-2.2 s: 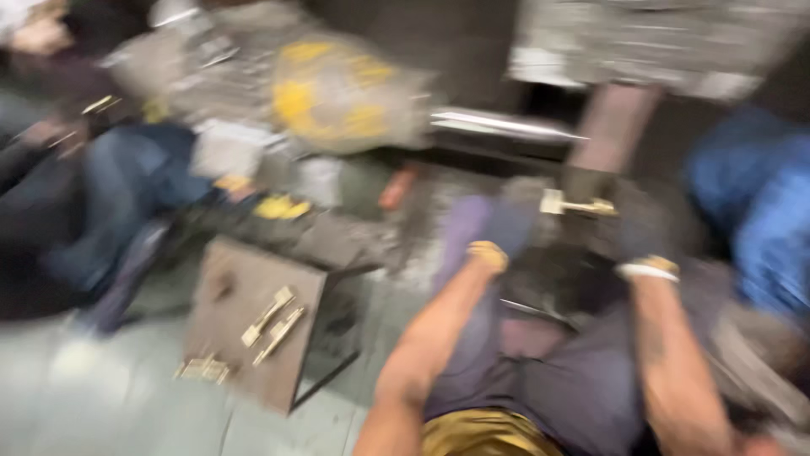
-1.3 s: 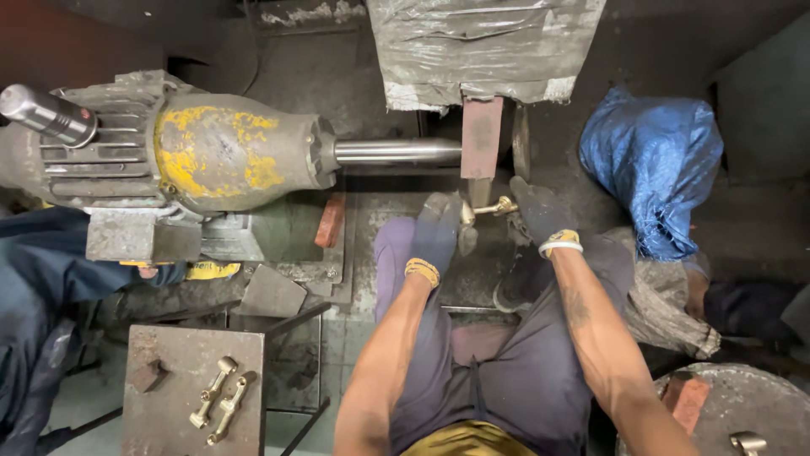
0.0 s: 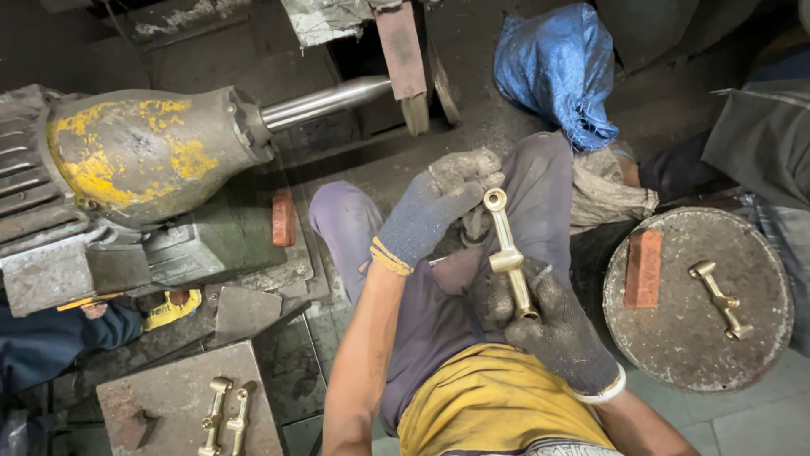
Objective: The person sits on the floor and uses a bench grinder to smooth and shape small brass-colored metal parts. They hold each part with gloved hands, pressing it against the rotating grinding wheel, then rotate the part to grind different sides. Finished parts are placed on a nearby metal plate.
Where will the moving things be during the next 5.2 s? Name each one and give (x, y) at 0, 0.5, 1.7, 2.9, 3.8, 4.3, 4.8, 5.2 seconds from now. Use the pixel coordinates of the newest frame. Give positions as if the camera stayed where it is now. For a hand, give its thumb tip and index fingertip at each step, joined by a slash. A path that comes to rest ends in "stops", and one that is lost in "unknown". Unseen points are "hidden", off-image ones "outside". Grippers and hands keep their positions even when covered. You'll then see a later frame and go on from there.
brass faucet body with three sockets: (509, 257) (517, 261) (466, 185) (429, 146) (423, 151) (411, 195) (459, 193) (439, 146)
orange polishing compound bar: (643, 267) (643, 267) (634, 239) (437, 202) (569, 188) (645, 279) (652, 282) (652, 282)
left hand: (482, 189)/(489, 168) (482, 195)/(490, 178) (421, 178)/(426, 182) (398, 156)/(396, 161) (382, 162)/(386, 169) (382, 202)/(382, 189) (396, 208)/(403, 181) (388, 159)/(395, 142)
right hand: (509, 322)/(496, 295) (582, 296)/(506, 284) (628, 227)/(662, 222) (419, 189)/(422, 182) (578, 179)/(570, 146) (591, 225)/(619, 210) (501, 191)/(518, 169) (467, 144)/(469, 114)

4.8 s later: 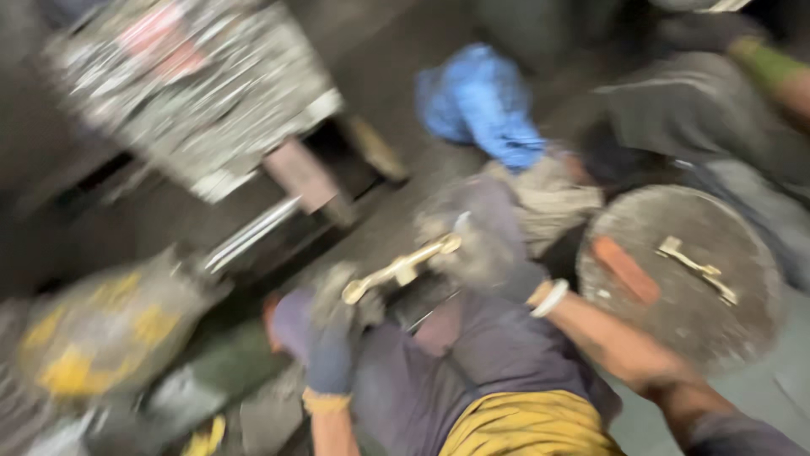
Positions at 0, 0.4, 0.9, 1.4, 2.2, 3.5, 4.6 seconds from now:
brass faucet body with three sockets: (402, 267) (377, 222) (369, 215) (370, 215) (378, 208) (381, 208) (387, 209)
left hand: (349, 300)/(351, 268) (335, 250)/(337, 231) (328, 233)/(337, 234) (330, 236)/(338, 237) (338, 224)/(350, 226) (340, 224)/(348, 232) (348, 226)/(362, 235)
right hand: (440, 254)/(448, 230) (402, 213)/(396, 185) (389, 200)/(392, 193) (384, 201)/(394, 206) (394, 195)/(398, 202) (392, 200)/(395, 195) (396, 196)/(403, 204)

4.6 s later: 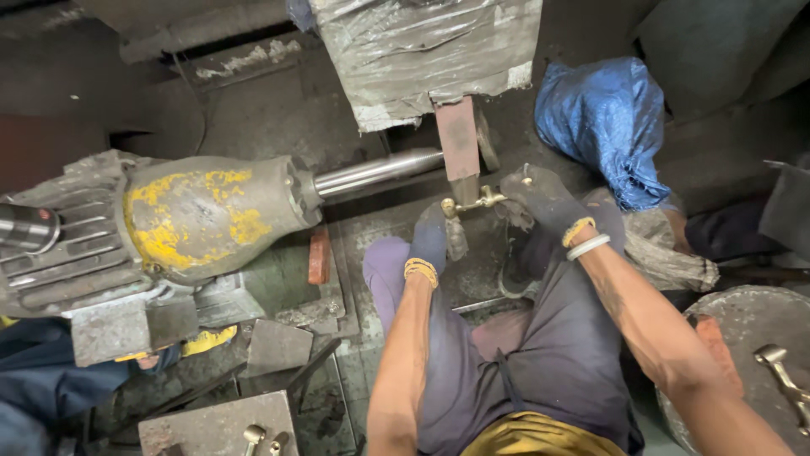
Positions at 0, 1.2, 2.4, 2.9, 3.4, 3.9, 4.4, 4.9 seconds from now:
right hand: (504, 189)/(508, 199) (504, 185)/(510, 170) (516, 176)/(520, 176) (516, 187)/(520, 174) (507, 182)/(512, 195) (519, 191)/(518, 183) (505, 186)/(505, 182) (501, 187)/(506, 181)

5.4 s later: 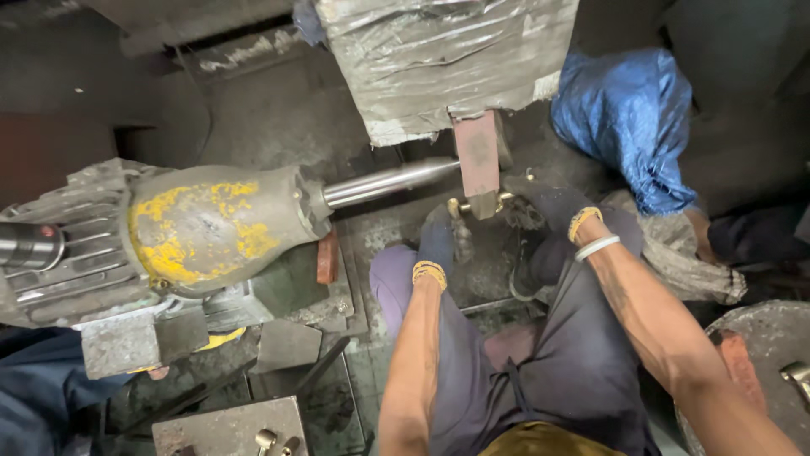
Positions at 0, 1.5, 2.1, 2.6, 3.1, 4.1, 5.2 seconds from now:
brass faucet body with three sockets: (496, 199) (588, 398) (626, 337) (524, 194) (507, 170) (514, 205) (603, 316)
left hand: (446, 203)/(457, 217) (558, 351)/(590, 310) (548, 360)/(560, 322) (492, 247)/(506, 239) (488, 230)/(495, 222) (493, 238)/(502, 236) (521, 335)/(552, 309)
right hand: (516, 194)/(507, 188) outside/(556, 421) (690, 333)/(696, 301) (525, 147)/(525, 138) (501, 124)/(508, 122) (509, 194)/(504, 170) (653, 288)/(660, 247)

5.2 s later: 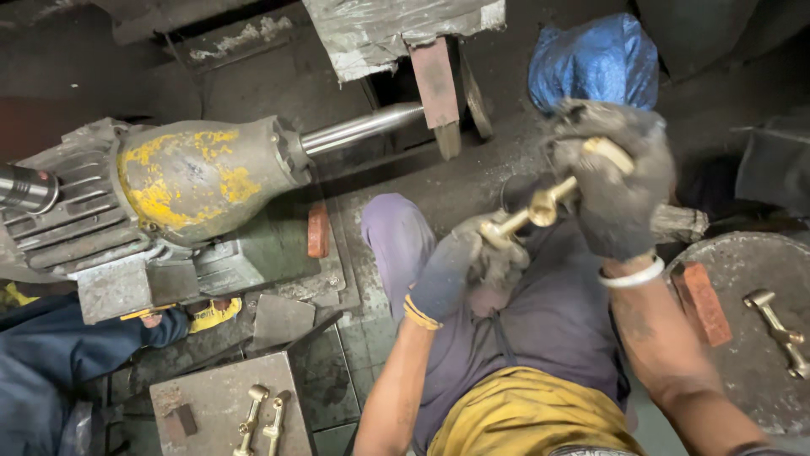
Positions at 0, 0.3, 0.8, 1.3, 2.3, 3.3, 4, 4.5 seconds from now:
brass faucet body with three sockets: (544, 206) (501, 139) (472, 115) (474, 124) (526, 200) (487, 226) (446, 154) (438, 154)
left hand: (474, 236)/(507, 219) (463, 185)/(481, 190) (457, 164)/(470, 170) (464, 196)/(458, 169) (483, 223)/(482, 178) (430, 221)/(432, 200) (411, 149)/(408, 150) (403, 142)/(406, 152)
right hand: (579, 163)/(587, 128) (506, 84)/(507, 74) (467, 64)/(469, 69) (471, 78)/(474, 91) (522, 144)/(522, 109) (523, 240)/(518, 198) (473, 158)/(483, 144) (466, 156)/(476, 157)

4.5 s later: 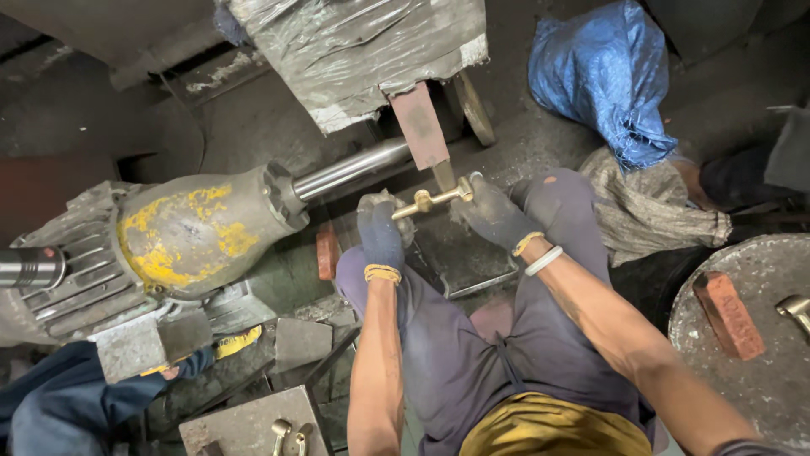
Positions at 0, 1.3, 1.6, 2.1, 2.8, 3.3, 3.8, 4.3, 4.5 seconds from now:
brass faucet body with three sockets: (424, 203) (414, 204) (418, 202) (462, 307) (453, 301) (450, 214) (441, 203) (425, 200) (423, 199)
left hand: (386, 197)/(390, 206) (381, 199)/(392, 205) (385, 199)/(398, 205) (407, 313)/(404, 307) (402, 312)/(407, 295) (440, 233)/(437, 210) (423, 207)/(419, 190) (388, 191)/(388, 190) (388, 186)/(389, 193)
right hand: (453, 201)/(464, 199) (444, 206)/(454, 210) (446, 207)/(454, 216) (493, 291)/(490, 257) (526, 290)/(512, 263) (477, 189)/(464, 181) (473, 179)/(460, 172) (473, 174)/(461, 189) (475, 175)/(459, 188)

